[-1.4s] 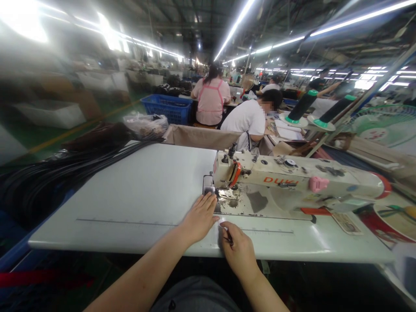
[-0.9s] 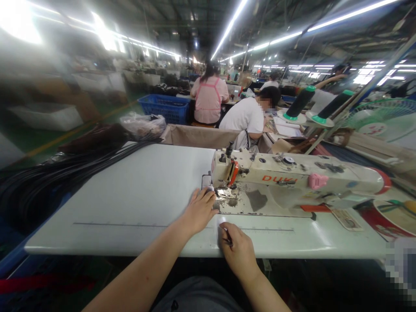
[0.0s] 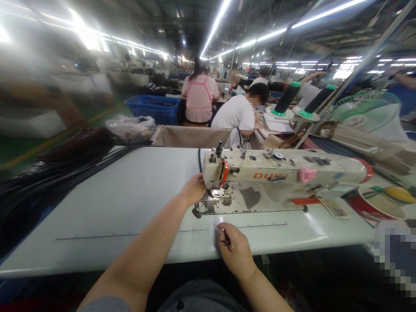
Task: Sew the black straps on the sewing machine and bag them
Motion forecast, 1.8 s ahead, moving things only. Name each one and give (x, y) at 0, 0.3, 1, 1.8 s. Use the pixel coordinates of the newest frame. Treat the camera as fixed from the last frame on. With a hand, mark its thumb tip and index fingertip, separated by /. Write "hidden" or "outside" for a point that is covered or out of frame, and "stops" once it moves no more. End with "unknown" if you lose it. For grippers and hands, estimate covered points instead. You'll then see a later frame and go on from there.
black strap: (200, 161) (199, 161) (188, 169) (187, 179)
left hand: (208, 183)/(212, 181) (206, 187)/(209, 184) (203, 196)/(205, 195) (215, 211)/(211, 201)

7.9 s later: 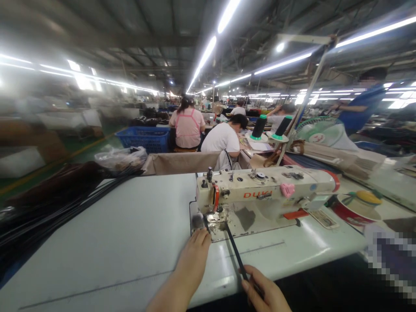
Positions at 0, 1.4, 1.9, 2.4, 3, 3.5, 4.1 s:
black strap: (197, 180) hidden hidden hidden (176, 193) (155, 214) (142, 221)
black strap: (237, 253) (212, 244) (211, 242) (210, 242) (205, 240) stops
small thread snips: hidden (225, 274) (223, 271) (223, 266) (226, 263) (189, 252) (173, 248)
right hand: (243, 279)/(238, 271) (220, 273)/(214, 253) (219, 268)/(213, 250) (219, 266)/(213, 247) (216, 258)/(215, 259) (186, 246)/(183, 258) (172, 242)/(173, 258)

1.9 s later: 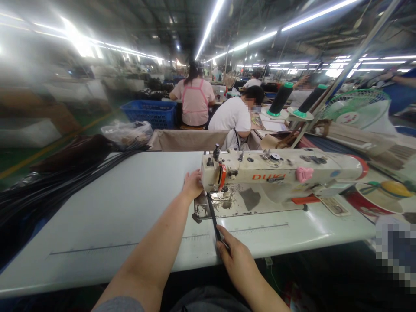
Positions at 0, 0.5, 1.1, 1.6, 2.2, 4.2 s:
black strap: hidden hidden (180, 170) (160, 189) (147, 195) hidden
black strap: (214, 220) (213, 220) (208, 219) (206, 218) (206, 218) (205, 195)
small thread snips: (224, 244) (224, 239) (227, 239) (193, 225) (177, 221) (217, 230)
left hand: (205, 181)/(206, 178) (205, 181)/(207, 177) (188, 179)/(185, 184) (170, 209)/(168, 207) (157, 232)/(154, 227) outside
right hand: (220, 241)/(216, 225) (221, 239)/(215, 222) (218, 234)/(217, 233) (189, 220)/(187, 230) (176, 216)/(177, 229) (218, 229)/(214, 214)

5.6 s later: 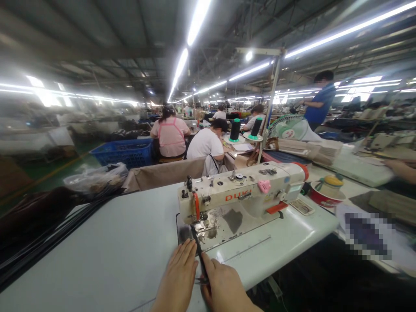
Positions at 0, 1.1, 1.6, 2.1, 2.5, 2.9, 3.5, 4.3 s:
black strap: (200, 251) (191, 238) (186, 228) (182, 215) (178, 207) (175, 199) (167, 206) (166, 218)
small thread snips: (203, 281) (211, 273) (211, 274) (211, 274) (212, 277) (211, 278) (211, 282) (214, 276)
left hand: (193, 261)/(197, 244) (195, 251)/(195, 235) (192, 247)/(195, 233) (186, 229)/(189, 221) (189, 218)/(194, 212) (187, 223)/(190, 219) (185, 231)/(189, 230) (198, 246)/(194, 246)
right hand: (210, 285)/(202, 253) (212, 273)/(204, 268) (211, 273)/(204, 269) (212, 273)/(205, 271) (212, 273)/(205, 271) (212, 274)/(205, 271) (212, 275)/(205, 272) (215, 274)/(207, 270)

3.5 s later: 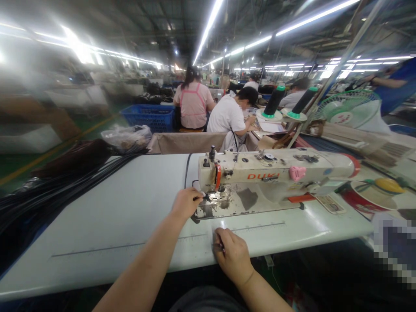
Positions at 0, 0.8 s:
black strap: (187, 172) (185, 182)
left hand: (201, 197)/(204, 197) (210, 212)/(207, 211)

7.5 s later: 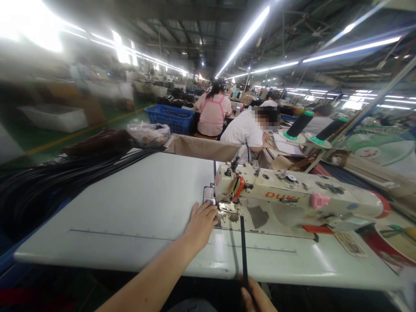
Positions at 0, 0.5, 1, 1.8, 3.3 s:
black strap: (214, 173) (215, 170) (218, 167) (214, 172) (173, 188)
black strap: hidden (223, 237) (221, 233) (220, 231) (220, 224)
left hand: (214, 220)/(219, 217) (213, 196)/(216, 187) (217, 196)/(219, 186) (214, 192)/(217, 189) (179, 223)/(175, 221)

